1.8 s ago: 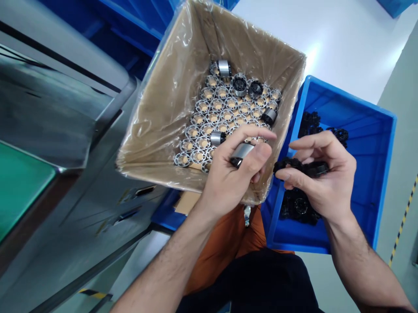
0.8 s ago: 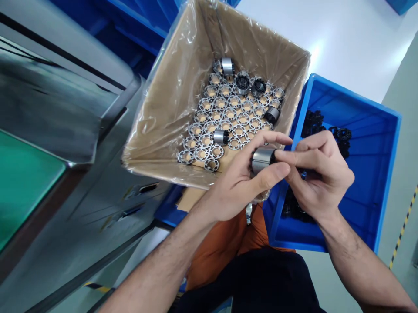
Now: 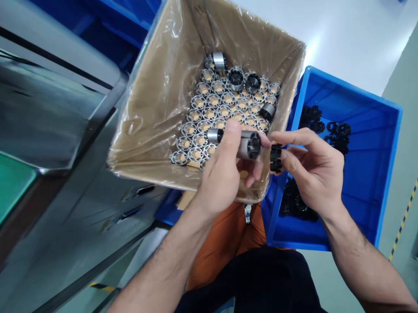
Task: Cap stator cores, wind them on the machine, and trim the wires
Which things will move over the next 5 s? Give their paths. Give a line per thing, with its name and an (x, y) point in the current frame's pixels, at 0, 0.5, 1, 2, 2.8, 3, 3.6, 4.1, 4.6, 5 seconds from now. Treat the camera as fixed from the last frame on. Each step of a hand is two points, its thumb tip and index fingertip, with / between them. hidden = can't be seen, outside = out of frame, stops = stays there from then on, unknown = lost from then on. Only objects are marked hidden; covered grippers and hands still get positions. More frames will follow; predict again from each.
silver stator core: (248, 145) (257, 156) (259, 159) (256, 164) hidden (261, 174) (250, 163) (257, 152) (249, 162) (249, 155)
black plastic end cap: (276, 158) (269, 157) (271, 157) (267, 159) hidden hidden hidden hidden hidden hidden
black plastic end cap: hidden hidden hidden hidden hidden hidden (299, 159) (296, 156) (264, 157) (267, 155)
left hand: (243, 115)/(262, 148) (256, 136)/(278, 140) (256, 140)/(278, 142) (258, 137)/(279, 143) (261, 138)/(258, 153) (261, 135)/(268, 158) (272, 128)/(268, 147) (270, 135)/(272, 135) (253, 133)/(270, 137) (254, 138)/(275, 133)
right hand: (274, 153)/(268, 141) (273, 152)/(269, 155) (277, 149)/(272, 158) (277, 152)/(269, 164) (310, 149)/(310, 143) (298, 167)/(296, 159) (304, 162)/(296, 156) (291, 154)/(292, 154) (274, 153)/(261, 148) (274, 149)/(265, 149)

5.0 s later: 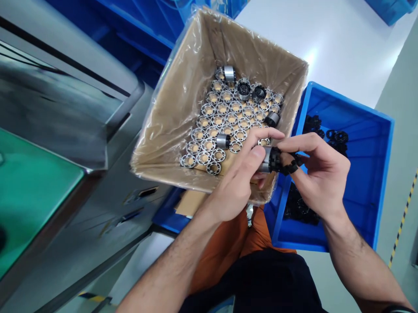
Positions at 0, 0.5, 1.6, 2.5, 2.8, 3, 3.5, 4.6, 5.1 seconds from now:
silver stator core: (266, 159) (253, 152) (256, 164) stops
silver stator core: hidden hidden (229, 141) (257, 154) (261, 159) (259, 152) (255, 162) (261, 156) (241, 164)
silver stator core: hidden hidden (235, 120) (253, 176) (255, 181) hidden hidden (254, 177) hidden
black plastic end cap: (275, 160) (266, 154) hidden hidden hidden hidden hidden hidden hidden
black plastic end cap: (291, 165) (298, 146) (293, 160) (269, 156) (270, 160) (269, 152) (256, 171) hidden hidden
black plastic end cap: (299, 160) (296, 164) (323, 187) (289, 180) (289, 182) (310, 173) (298, 163) (271, 157) hidden
left hand: (266, 145)/(281, 140) (275, 161)/(270, 143) (244, 144)/(231, 133) (266, 133)/(274, 143) (263, 141)/(278, 147) (265, 134)/(269, 150) (298, 169)/(280, 153) (265, 140)/(272, 153) unknown
right hand: (281, 155)/(274, 154) (285, 149)/(279, 135) (284, 190)/(287, 149) (258, 177)/(268, 149) (259, 177)/(266, 159) (276, 157)/(274, 144) (283, 152)/(287, 150) (259, 178)/(269, 158) (296, 166)/(297, 162)

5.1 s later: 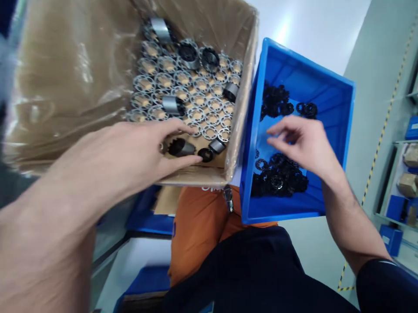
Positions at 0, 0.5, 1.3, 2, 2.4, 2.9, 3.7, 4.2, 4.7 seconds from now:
silver stator core: (199, 147) (189, 156) stops
silver stator core: hidden hidden (215, 132) (224, 139) (222, 140) (221, 128) (225, 137) (212, 136) (218, 162)
black plastic end cap: hidden (259, 157) (232, 127) (229, 134) (226, 137) (239, 133) (228, 134) (220, 131) hidden
right hand: (262, 142)/(262, 138) (262, 167)/(260, 156) (218, 149)/(215, 114) (225, 152)/(214, 134) (221, 156)/(204, 134) (211, 159)/(254, 148) (222, 159)/(223, 128) (221, 163)/(221, 126) (265, 164)/(265, 154)

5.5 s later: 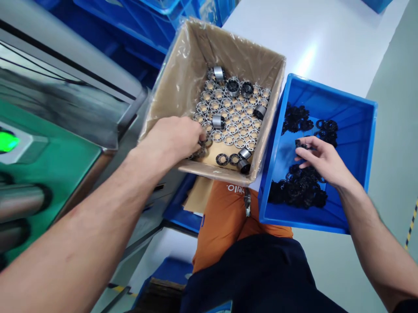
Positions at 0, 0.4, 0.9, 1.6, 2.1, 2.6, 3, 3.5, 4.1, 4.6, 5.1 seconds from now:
silver stator core: hidden (223, 112) (228, 141) (239, 134) (240, 140) (242, 142) (219, 134) (242, 140) (245, 144) (215, 141) hidden
silver stator core: hidden (224, 135) (229, 143) (235, 155) (234, 158) (236, 159) (235, 158) (234, 157) (237, 160) hidden hidden
black plastic end cap: (302, 146) (274, 151) (255, 133) (248, 134) (248, 141) (249, 143) (213, 139) hidden hidden hidden hidden
black plastic end cap: hidden (283, 151) (282, 133) (270, 147) (269, 150) (270, 154) (263, 145) (260, 145) (255, 144) hidden hidden
left hand: (194, 143)/(198, 145) (230, 118)/(235, 115) (257, 142)/(249, 136) (231, 117)/(250, 123) (237, 128)/(255, 138) (235, 132)/(262, 136) (238, 114)/(240, 131) (236, 120)/(253, 136) (243, 134)/(260, 128) (233, 148)/(226, 138) unknown
right hand: (289, 148)/(291, 144) (256, 171)/(267, 139) (262, 135)/(256, 127) (238, 147)/(249, 148) (232, 153)/(251, 156) (239, 158)/(253, 158) (255, 153)/(250, 139) (255, 141)/(253, 132) (260, 140)/(250, 140) (317, 109)/(315, 104) (298, 142)/(297, 136)

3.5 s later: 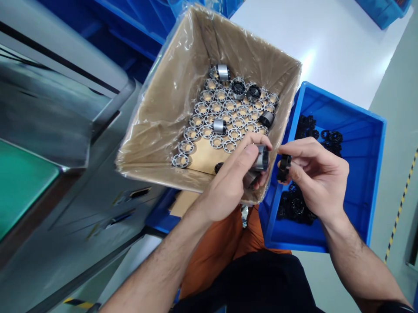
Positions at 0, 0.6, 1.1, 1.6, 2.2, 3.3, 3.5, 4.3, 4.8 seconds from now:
silver stator core: (260, 158) (262, 163) (221, 152) hidden hidden hidden hidden hidden hidden
silver stator core: (250, 178) (253, 181) hidden hidden hidden (253, 154) (253, 159) (256, 164) (239, 150)
black plastic end cap: (284, 168) (274, 164) hidden hidden hidden hidden hidden hidden hidden
black plastic end cap: hidden hidden hidden hidden (316, 139) (260, 156) (260, 161) (263, 164) hidden
black plastic end cap: hidden hidden hidden hidden hidden (292, 165) (291, 168) (289, 169) (275, 156)
left hand: (258, 137)/(270, 153) (264, 153)/(279, 145) (240, 161)/(235, 148) unknown
right hand: (277, 162)/(276, 153) (279, 158)/(271, 160) (341, 129)/(339, 123) (303, 153)/(302, 146) (308, 144)/(313, 134) (266, 155)/(260, 154) (267, 154)/(259, 157) (267, 156)/(261, 160) (262, 174)/(273, 130)

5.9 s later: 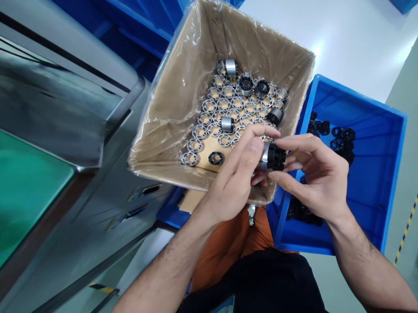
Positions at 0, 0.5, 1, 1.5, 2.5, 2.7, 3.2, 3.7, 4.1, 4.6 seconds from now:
silver stator core: (266, 156) (262, 156) (266, 158) (267, 159) (258, 157) (248, 149) (222, 166) stops
silver stator core: hidden hidden hidden hidden hidden hidden hidden hidden (236, 135) (265, 153)
silver stator core: hidden hidden hidden hidden hidden hidden hidden hidden (232, 109) (261, 173)
black plastic end cap: (273, 157) (275, 162) (271, 159) (273, 159) (273, 165) (262, 150) hidden hidden hidden hidden
black plastic end cap: (281, 159) (282, 158) (278, 163) (280, 162) (279, 165) (284, 152) (285, 147) (278, 159) (297, 161) (293, 152)
left hand: (259, 135)/(277, 141) (259, 137)/(276, 141) (257, 136)/(284, 149) (264, 138)/(287, 149) (271, 145)/(287, 149) (270, 148)/(271, 140) (192, 148)/(189, 145) (195, 156)/(197, 147) (234, 128)/(220, 118) (278, 126)/(265, 127)
right hand: (263, 178)/(272, 148) (268, 172)/(277, 152) (268, 174)/(271, 158) (271, 174)/(273, 155) (262, 183)/(269, 149) (271, 172)/(278, 154) (285, 143)/(282, 133) (272, 161)/(269, 144) (288, 164)/(287, 142) (274, 171)/(290, 135)

